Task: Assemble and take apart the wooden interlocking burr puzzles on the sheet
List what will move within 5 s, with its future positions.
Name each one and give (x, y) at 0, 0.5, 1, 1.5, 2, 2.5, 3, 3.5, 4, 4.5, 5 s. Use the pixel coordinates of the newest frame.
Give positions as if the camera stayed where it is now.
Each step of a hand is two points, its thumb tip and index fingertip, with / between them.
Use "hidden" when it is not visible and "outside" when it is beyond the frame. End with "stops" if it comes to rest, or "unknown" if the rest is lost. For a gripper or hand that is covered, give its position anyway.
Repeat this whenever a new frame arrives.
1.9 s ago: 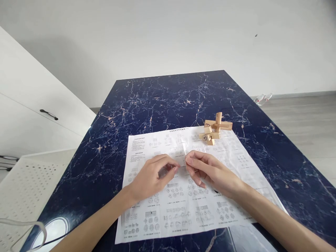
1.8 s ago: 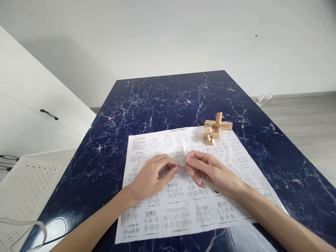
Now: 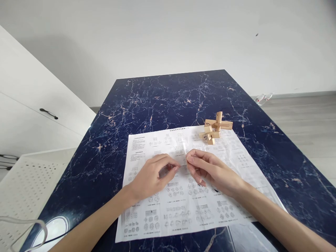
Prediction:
flat wooden slat with side notch, marked 1: (225, 125) (225, 125) (224, 124) (224, 124) (234, 117) (188, 171) (186, 178) (185, 176) (182, 171) (189, 164) (182, 154)
flat slotted wooden slat, marked 2: (219, 119) (219, 119) (219, 119) (219, 120) (239, 109) (181, 169) (180, 181) (178, 181) (179, 182) (181, 186) (169, 160)
flat notched wooden slat, marked 3: (209, 123) (209, 123) (209, 123) (210, 123) (228, 114) (184, 166) (182, 175) (181, 173) (181, 169) (178, 171) (166, 147)
left hand: (178, 168)/(180, 169) (178, 169)/(180, 170) (178, 169)/(180, 170) (178, 169)/(181, 170) (178, 169)/(181, 170) (183, 207)/(171, 140) (183, 217)/(184, 156) (184, 212)/(183, 156) (183, 211)/(183, 155) (184, 206)/(183, 158) (176, 173)/(162, 140)
right hand: (187, 156)/(191, 167) (216, 135)/(216, 150) (230, 121)/(225, 134) (222, 121)/(222, 134) (230, 128)/(227, 134) (195, 177)/(201, 190) (196, 184)/(203, 196) (191, 177)/(203, 193) (192, 169)/(200, 189) (202, 165)/(212, 187) (186, 160)/(195, 174)

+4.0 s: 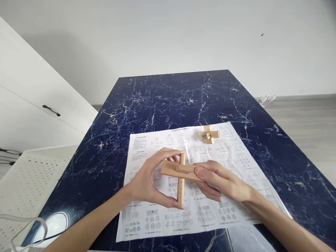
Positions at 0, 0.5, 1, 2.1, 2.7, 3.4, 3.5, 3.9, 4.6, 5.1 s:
flat wooden slat with side notch, marked 1: (184, 172) (192, 164) (184, 154) (183, 177) (185, 175) (186, 170) (187, 169) (184, 169) (185, 151) (179, 151)
flat slotted wooden slat, marked 2: (181, 182) (183, 186) (171, 159) (175, 172) (171, 165) (169, 158) (170, 158) (164, 156) (159, 145) (178, 176)
flat notched wooden slat, marked 3: (183, 169) (180, 171) (168, 147) (180, 162) stops
left hand: (185, 211)/(186, 155) (185, 206)/(185, 158) (177, 173)/(164, 140) (183, 184)/(179, 152) (177, 170)/(177, 154) (173, 162)/(174, 149) (173, 163)/(175, 151) (168, 158)/(169, 148) (155, 148)/(162, 143) (180, 176)/(178, 177)
right hand: (194, 170)/(201, 189) (204, 165)/(214, 188) (187, 160)/(197, 174) (182, 183)/(195, 190) (184, 180)/(199, 187) (186, 176)/(201, 184) (186, 176)/(202, 184) (184, 176)/(197, 184) (191, 160)/(198, 169) (190, 155)/(188, 154)

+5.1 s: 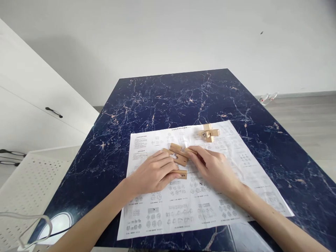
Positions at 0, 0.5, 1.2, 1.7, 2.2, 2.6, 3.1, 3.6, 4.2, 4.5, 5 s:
flat wooden slat with side notch, marked 1: (180, 150) (178, 151) (179, 151) (179, 152) (181, 154) (161, 142) (132, 135) (129, 136) (136, 137) stops
flat slotted wooden slat, marked 2: (178, 174) (177, 173) (172, 169) (172, 169) (172, 177) (167, 167) (147, 148) (122, 152) (131, 152) stops
flat notched wooden slat, marked 3: (179, 160) (179, 160) (174, 159) (175, 160) (177, 169) (157, 160) (138, 151) (123, 144) (133, 144) stops
left hand: (180, 174)/(178, 175) (181, 177)/(174, 170) (181, 177)/(174, 155) (179, 175)/(171, 163) (187, 189)/(189, 166) (177, 169)/(184, 156) (153, 142)/(155, 137) (148, 140)/(150, 137) (175, 169)/(178, 170) stops
right hand: (190, 153)/(188, 153) (189, 156)/(185, 152) (188, 157)/(184, 150) (189, 157)/(184, 150) (191, 156)/(184, 151) (191, 155)/(186, 151) (191, 157)/(186, 151) (202, 148)/(197, 146) (206, 144)/(208, 126) (206, 143)/(206, 127) (209, 141)/(207, 131)

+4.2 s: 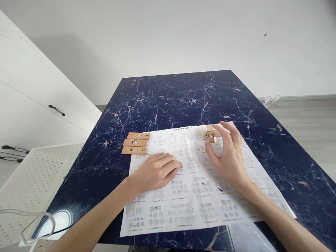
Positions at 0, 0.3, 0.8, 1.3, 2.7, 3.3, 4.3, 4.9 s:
pale notched wooden block, marked 1: (211, 133) (210, 134) (207, 134) (207, 134) (176, 157) (181, 170) (179, 174) (183, 172)
pale notched wooden block, marked 2: (211, 134) (210, 135) (208, 135) (208, 135) (174, 152) (179, 161) (179, 165) (181, 172)
pale notched wooden block, marked 3: (209, 134) (209, 135) (208, 136) (208, 136) (173, 157) (182, 164) (180, 169) (180, 168)
left hand: (178, 168)/(181, 169) (178, 168)/(180, 170) (178, 168)/(180, 170) (178, 169)/(180, 170) (186, 171)/(182, 140) (192, 190)/(190, 157) (190, 191)/(187, 168) (192, 194)/(190, 156)
right hand: (209, 143)/(211, 126) (210, 143)/(209, 127) (212, 141)/(211, 131) (210, 141)/(211, 131) (190, 164)/(188, 158) (190, 167)/(196, 173) (188, 174)/(194, 180) (189, 167)/(200, 180)

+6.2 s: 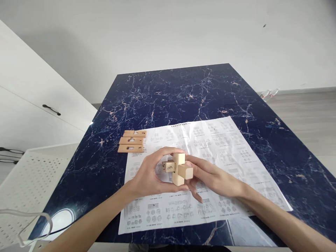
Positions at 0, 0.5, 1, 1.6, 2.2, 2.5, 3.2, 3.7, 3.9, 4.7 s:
pale notched wooden block, marked 1: (179, 169) (177, 171) (177, 172) (156, 143) (148, 140) stops
pale notched wooden block, marked 2: (186, 172) (188, 173) (188, 173) (194, 145) (193, 145) (182, 156) (177, 165) (177, 166) (177, 165) (158, 137)
pale notched wooden block, marked 3: (171, 167) (170, 170) (170, 171) (181, 142) (181, 141) (176, 150) (176, 159) stops
left hand: (189, 193)/(185, 154) (192, 198)/(185, 155) (192, 199)/(185, 156) (171, 153)/(156, 132) (156, 143)/(154, 129) (174, 162)/(174, 140) (186, 185)/(180, 152) (186, 187)/(179, 155) (185, 186)/(179, 156) (165, 145)/(155, 128)
right hand: (184, 163)/(180, 176) (182, 167)/(178, 178) (182, 169)/(179, 180) (192, 145)/(188, 154) (192, 144)/(189, 154) (187, 152)/(187, 160) (186, 163)/(181, 162) (186, 165)/(181, 163) (186, 166)/(180, 161) (181, 167)/(180, 165)

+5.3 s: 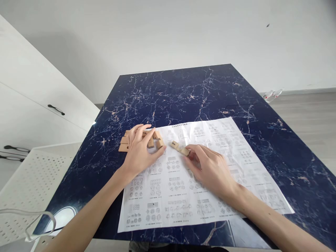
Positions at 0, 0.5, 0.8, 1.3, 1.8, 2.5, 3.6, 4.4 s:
pale notched wooden block, marked 2: (159, 139) (159, 142) (160, 139) (157, 140) (154, 145) (147, 143) stops
pale notched wooden block, marked 3: (180, 148) (168, 140) (167, 140) (159, 131) (156, 135) (153, 139) stops
left hand: (165, 147)/(160, 132) (167, 149)/(167, 134) (169, 150)/(172, 142) (161, 143)/(162, 137) (158, 142)/(158, 144) (178, 171)/(178, 174) stops
right hand: (186, 156)/(185, 152) (180, 172)/(168, 157) (182, 165)/(173, 155) (183, 164)/(173, 156) (183, 163)/(174, 156) (183, 164)/(174, 158) stops

